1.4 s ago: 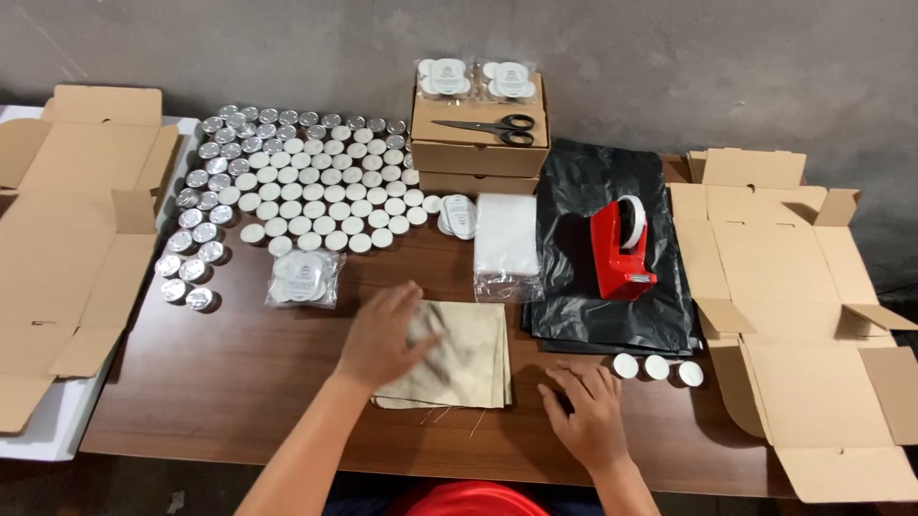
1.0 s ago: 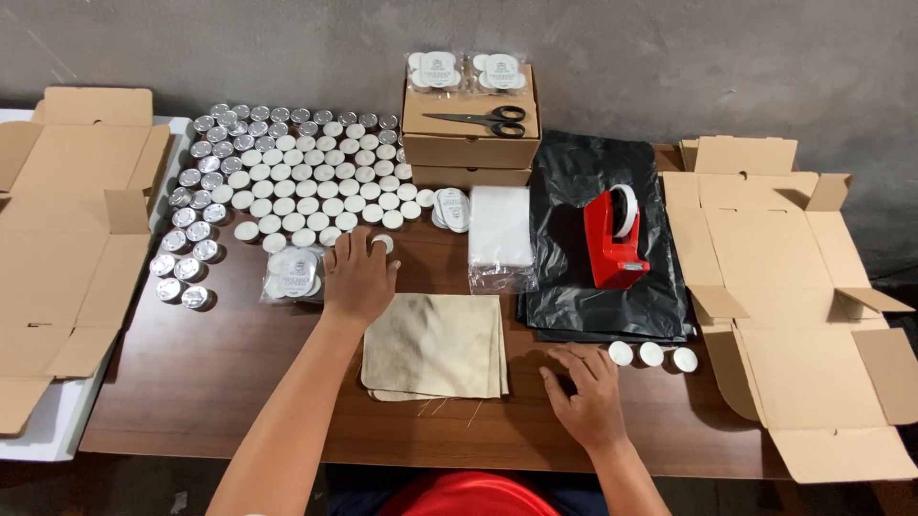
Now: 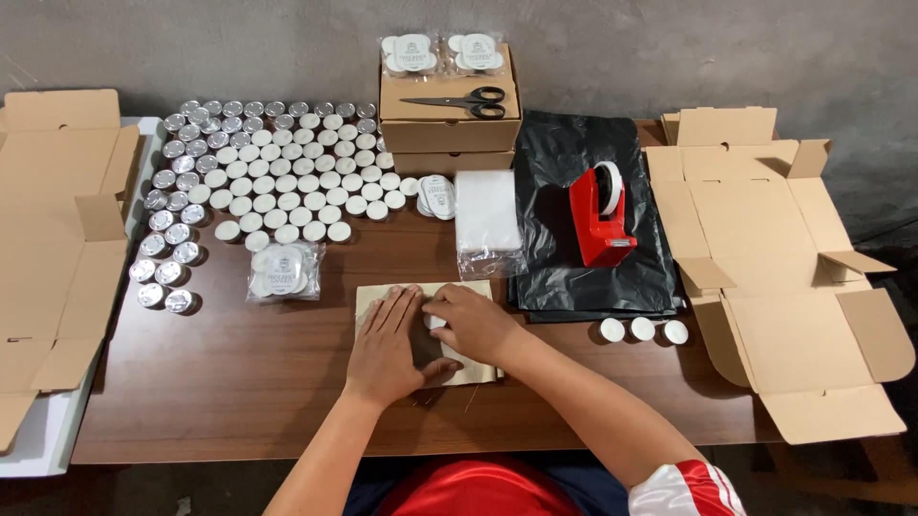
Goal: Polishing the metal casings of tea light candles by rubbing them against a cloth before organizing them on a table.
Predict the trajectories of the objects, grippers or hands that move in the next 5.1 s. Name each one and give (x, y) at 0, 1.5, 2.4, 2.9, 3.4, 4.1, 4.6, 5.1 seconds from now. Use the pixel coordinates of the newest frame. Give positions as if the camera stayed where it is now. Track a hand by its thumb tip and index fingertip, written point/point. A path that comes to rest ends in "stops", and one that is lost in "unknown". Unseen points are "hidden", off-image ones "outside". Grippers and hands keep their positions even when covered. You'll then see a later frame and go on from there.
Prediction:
white tea light candle in metal casing: (435, 320) (445, 313) (440, 338) (439, 324) (442, 316) (444, 341) (448, 316) (442, 318)
right hand: (434, 330)/(428, 313) (445, 329)/(438, 305) (438, 350)/(436, 328) (435, 335)/(431, 313) (439, 327)/(436, 305) (440, 350)/(437, 332) (444, 317)/(441, 308) (438, 321)/(433, 310)

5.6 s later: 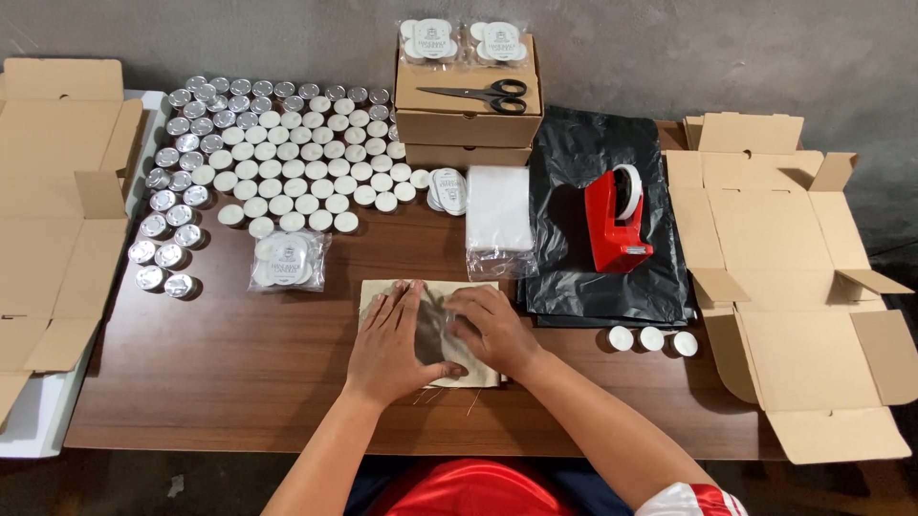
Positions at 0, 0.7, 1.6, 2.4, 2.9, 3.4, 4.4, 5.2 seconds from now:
white tea light candle in metal casing: (450, 318) (448, 319) (446, 343) (450, 316) (446, 344) (455, 315) (455, 309) (463, 302)
right hand: (448, 321)/(441, 306) (443, 320)/(440, 311) (443, 350)/(438, 329) (451, 310)/(443, 304) (439, 355)/(438, 333) (444, 329)/(446, 302) (448, 322)/(448, 307) (456, 308)/(457, 291)

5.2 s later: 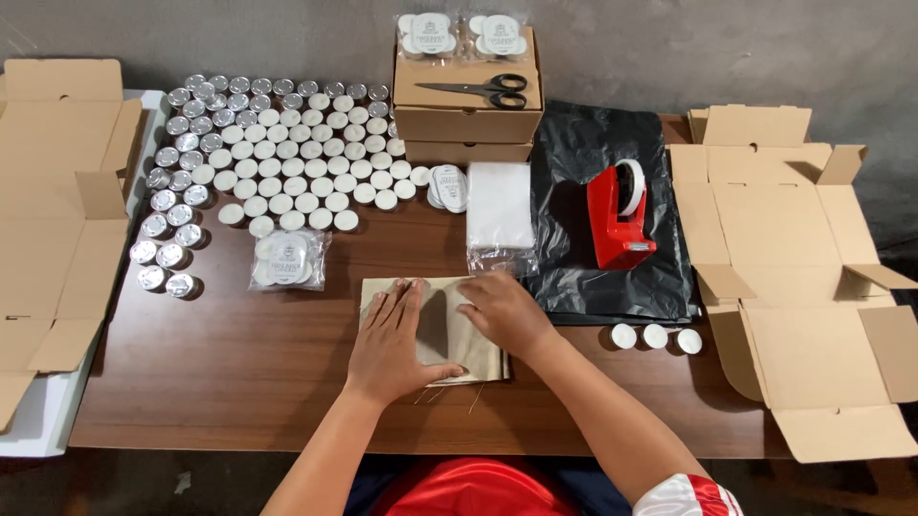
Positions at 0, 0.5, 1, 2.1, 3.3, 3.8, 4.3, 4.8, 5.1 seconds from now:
white tea light candle in metal casing: (463, 300) (446, 325) (438, 345) (446, 317) (456, 318) (443, 345) (450, 324) (465, 302) (444, 315)
right hand: (457, 306)/(457, 289) (442, 334)/(442, 323) (431, 354)/(427, 340) (440, 323)/(437, 314) (437, 340)/(446, 309) (431, 355)/(437, 334) (442, 334)/(439, 313) (459, 310)/(458, 293) (445, 323)/(444, 306)

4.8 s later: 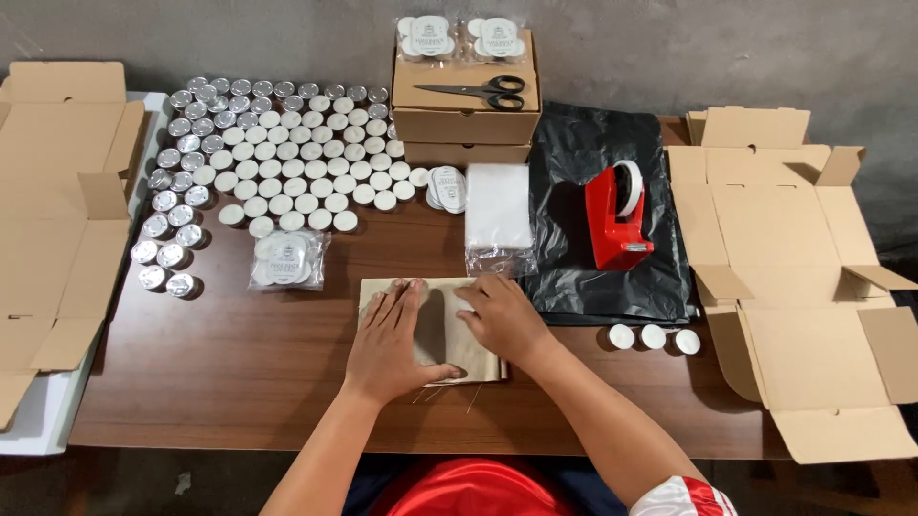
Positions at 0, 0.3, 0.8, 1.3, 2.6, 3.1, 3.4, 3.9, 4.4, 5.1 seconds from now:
white tea light candle in metal casing: (465, 304) (443, 316) (446, 323) (442, 332) (447, 312) (447, 318) (442, 327) (446, 317) (446, 315) (443, 332)
right hand: (458, 312)/(458, 294) (444, 324)/(443, 307) (444, 321)/(442, 318) (439, 344)/(434, 319) (447, 310)/(442, 301) (443, 321)/(440, 304) (435, 341)/(435, 318) (441, 328)/(441, 305) (441, 324)/(439, 305) (439, 343)/(437, 320)

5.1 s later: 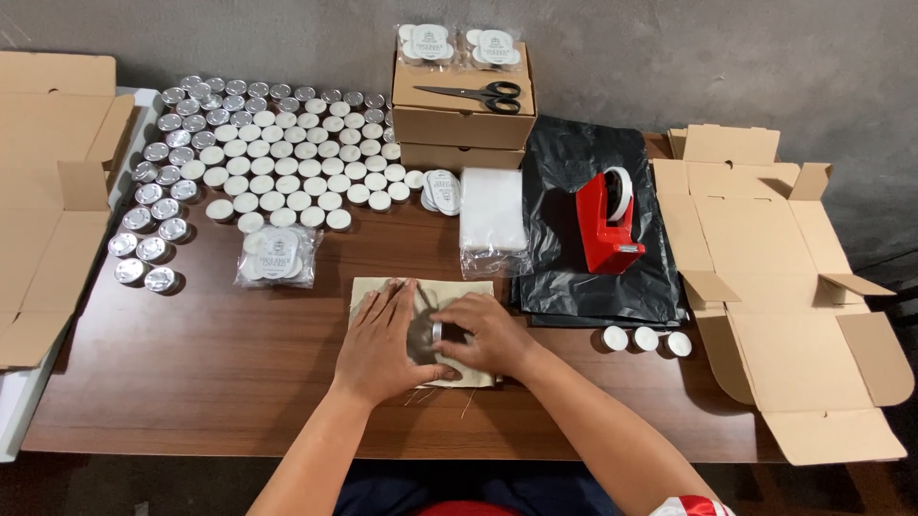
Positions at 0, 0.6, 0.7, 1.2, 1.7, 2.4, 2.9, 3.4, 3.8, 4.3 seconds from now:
white tea light candle in metal casing: (436, 333) (439, 335) (438, 328) (439, 327) (439, 329) (438, 324) (438, 332) (438, 325) (439, 311) (446, 311)
right hand: (432, 344)/(430, 320) (430, 352)/(432, 326) (434, 337)/(434, 316) (433, 339)/(433, 316) (434, 339)/(434, 319) (434, 335)/(433, 314) (432, 343)/(428, 322) (432, 338)/(431, 313) (433, 324)/(433, 300) (443, 307)/(435, 300)

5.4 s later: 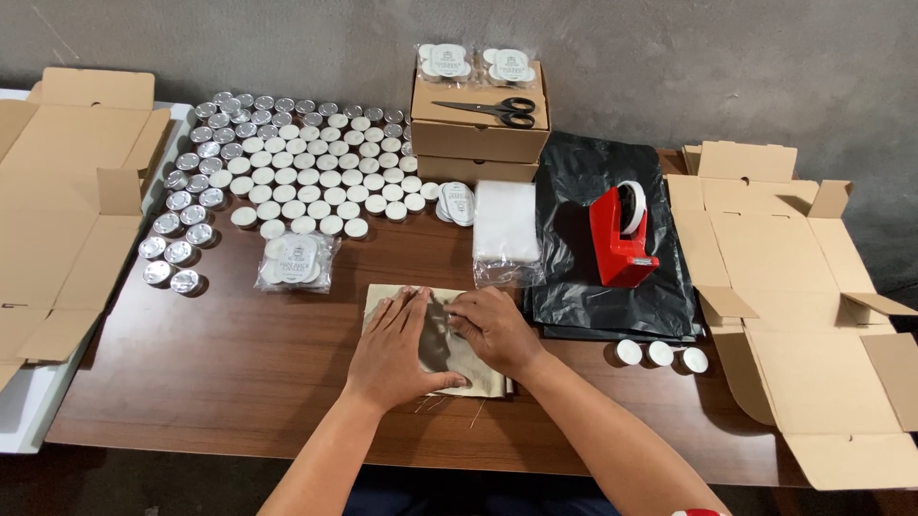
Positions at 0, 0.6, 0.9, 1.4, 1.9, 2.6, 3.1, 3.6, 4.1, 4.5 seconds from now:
white tea light candle in metal casing: (453, 318) (452, 315) (452, 343) (452, 343) (450, 342) (452, 329) (453, 319) (452, 321) (446, 327) (450, 338)
right hand: (451, 319)/(445, 311) (446, 322)/(447, 309) (444, 351)/(449, 336) (445, 352)/(446, 334) (444, 353)/(444, 334) (446, 332)/(446, 321) (446, 328)/(444, 310) (451, 332)/(450, 301) (443, 339)/(442, 312) (446, 351)/(448, 329)

